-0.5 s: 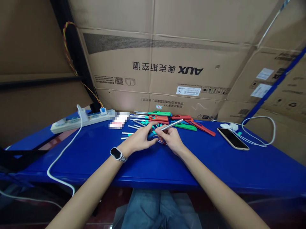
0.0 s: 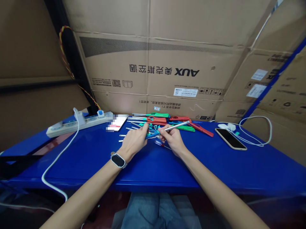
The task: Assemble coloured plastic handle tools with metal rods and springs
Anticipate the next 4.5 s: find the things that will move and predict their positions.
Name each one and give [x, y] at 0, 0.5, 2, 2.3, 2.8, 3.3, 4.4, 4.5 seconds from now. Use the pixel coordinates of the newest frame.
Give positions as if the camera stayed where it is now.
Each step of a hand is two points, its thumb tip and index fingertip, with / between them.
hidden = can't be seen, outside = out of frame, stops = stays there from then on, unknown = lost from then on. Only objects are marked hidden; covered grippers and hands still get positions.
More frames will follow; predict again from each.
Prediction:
blue-handled lighter with metal rod: [164, 130] [162, 130] [154, 117] stops
green plastic handle half: [186, 128] [186, 128] hidden hidden hidden hidden [182, 125] [179, 126]
left hand: [144, 136]/[147, 129] [144, 137]/[146, 132] [143, 117]/[145, 117] [142, 116]/[144, 117] [142, 117]/[144, 116] [156, 121]/[157, 120] [175, 126]/[177, 122] [172, 127]/[173, 122]
right hand: [158, 128]/[161, 133] [155, 129]/[160, 133] [162, 121]/[162, 116] [160, 119]/[160, 116] [162, 118]/[161, 115] [177, 122]/[172, 119] [183, 130]/[181, 123] [179, 130]/[177, 123]

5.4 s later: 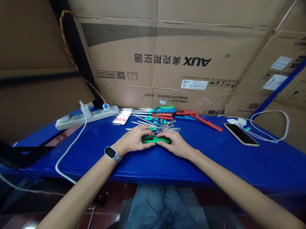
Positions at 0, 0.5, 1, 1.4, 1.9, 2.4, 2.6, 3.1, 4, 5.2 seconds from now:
green plastic handle half: [156, 141] [158, 145] [158, 141] [156, 146] stops
green plastic handle half: [156, 139] [158, 133] [157, 133] [166, 121] [158, 122] [160, 121] [161, 120] [155, 119] hidden [145, 123]
left hand: [155, 143]/[154, 139] [150, 129]/[148, 133] [146, 127]/[140, 134] [150, 141]/[144, 144] [147, 123]/[149, 124] [150, 124]/[152, 124] [150, 124]/[151, 124] [155, 116]/[157, 115] [155, 118]/[159, 116] [155, 115]/[155, 116]
right hand: [158, 142]/[155, 138] [166, 131]/[165, 127] [162, 145]/[162, 140] [164, 123]/[166, 120] [162, 121]/[162, 119] [165, 132]/[167, 132] [166, 131]/[167, 132] [167, 130]/[167, 129] [167, 117]/[167, 119] [157, 132]/[159, 129]

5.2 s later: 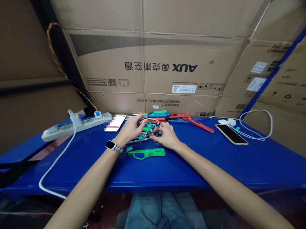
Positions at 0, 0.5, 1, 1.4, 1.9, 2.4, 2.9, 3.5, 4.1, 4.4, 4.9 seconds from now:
metal rod with wire and clear cartridge: hidden hidden [141, 136] [137, 139] [136, 145] [134, 150] [132, 150] [123, 149] [121, 151] stops
left hand: [147, 121]/[147, 121] [144, 121]/[144, 122] [143, 130]/[142, 134] [139, 138]/[138, 144] [137, 144]/[136, 151] [141, 153]/[142, 153] [144, 151]/[145, 152] [144, 150]/[147, 151] [144, 153]/[149, 155] [140, 157]/[151, 155] [142, 150]/[148, 147]
right hand: [151, 137]/[153, 134] [157, 129]/[158, 133] [156, 141]/[160, 136] [155, 142]/[155, 139] [151, 155]/[153, 152] [152, 150]/[155, 153] [151, 151]/[154, 155] [151, 149]/[157, 154] [151, 149]/[155, 154] [151, 149]/[155, 153] [153, 148]/[152, 146]

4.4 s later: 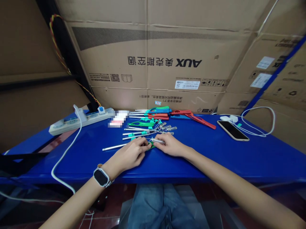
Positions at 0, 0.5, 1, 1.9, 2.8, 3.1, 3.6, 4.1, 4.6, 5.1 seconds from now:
green plastic handle half: [152, 146] [152, 145] [154, 145] [156, 145] [158, 146] [157, 145] [157, 146] [158, 146] [159, 146] [161, 146]
metal rod with wire and clear cartridge: [126, 145] [127, 146] [132, 144] [128, 148] stops
left hand: [144, 151]/[154, 149] [146, 144]/[152, 141] [156, 138]/[153, 140] [156, 151]/[154, 144] [158, 142]/[156, 142] [159, 144]/[156, 143] [158, 150]/[157, 145] [156, 149]/[154, 145] [157, 150]/[160, 145] [158, 149]/[163, 144]
right hand: [154, 143]/[158, 147] [156, 142]/[155, 140] [158, 141]/[154, 137] [163, 145]/[161, 144] [162, 143]/[161, 141] [162, 143]/[161, 141] [165, 145]/[161, 144] stops

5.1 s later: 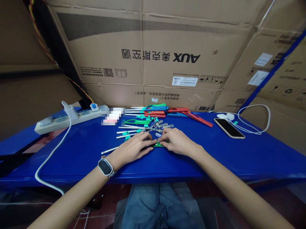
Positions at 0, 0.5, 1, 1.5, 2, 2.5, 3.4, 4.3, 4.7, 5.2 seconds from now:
green plastic handle half: [156, 145] [157, 145] [152, 144] [148, 145] [148, 145] [149, 145] stops
left hand: [153, 148]/[159, 143] [153, 148]/[160, 144] [150, 147]/[152, 142] [146, 141]/[148, 143] [144, 141]/[145, 143] [142, 142]/[145, 145] [138, 145]/[144, 146] [139, 145]/[146, 145] [146, 146]/[147, 146] [146, 146]/[149, 146]
right hand: [161, 143]/[158, 142] [159, 143]/[159, 143] [160, 143]/[159, 143] [152, 141]/[151, 142] stops

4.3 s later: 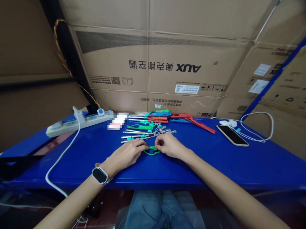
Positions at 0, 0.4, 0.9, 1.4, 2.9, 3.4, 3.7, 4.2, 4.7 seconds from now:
green plastic handle half: [153, 150] [154, 150] [155, 151] [154, 150] [155, 150] [156, 150] [157, 147] stops
metal rod with wire and clear cartridge: [127, 153] [127, 153] [128, 154] [129, 154] [130, 151] [133, 149] [132, 146] stops
left hand: [143, 150]/[150, 150] [150, 151]/[151, 150] [150, 151]/[152, 151] [150, 149]/[151, 150] [143, 150]/[148, 151] [146, 149]/[147, 151] [146, 145]/[146, 149] [143, 143]/[146, 140] [147, 128]/[152, 123]
right hand: [158, 146]/[156, 148] [158, 147]/[156, 148] [158, 146]/[156, 148] [159, 146]/[158, 147] [161, 146]/[160, 147] [161, 146]/[159, 148] [158, 140]/[157, 142] [154, 125]/[154, 125] [157, 126]/[157, 127]

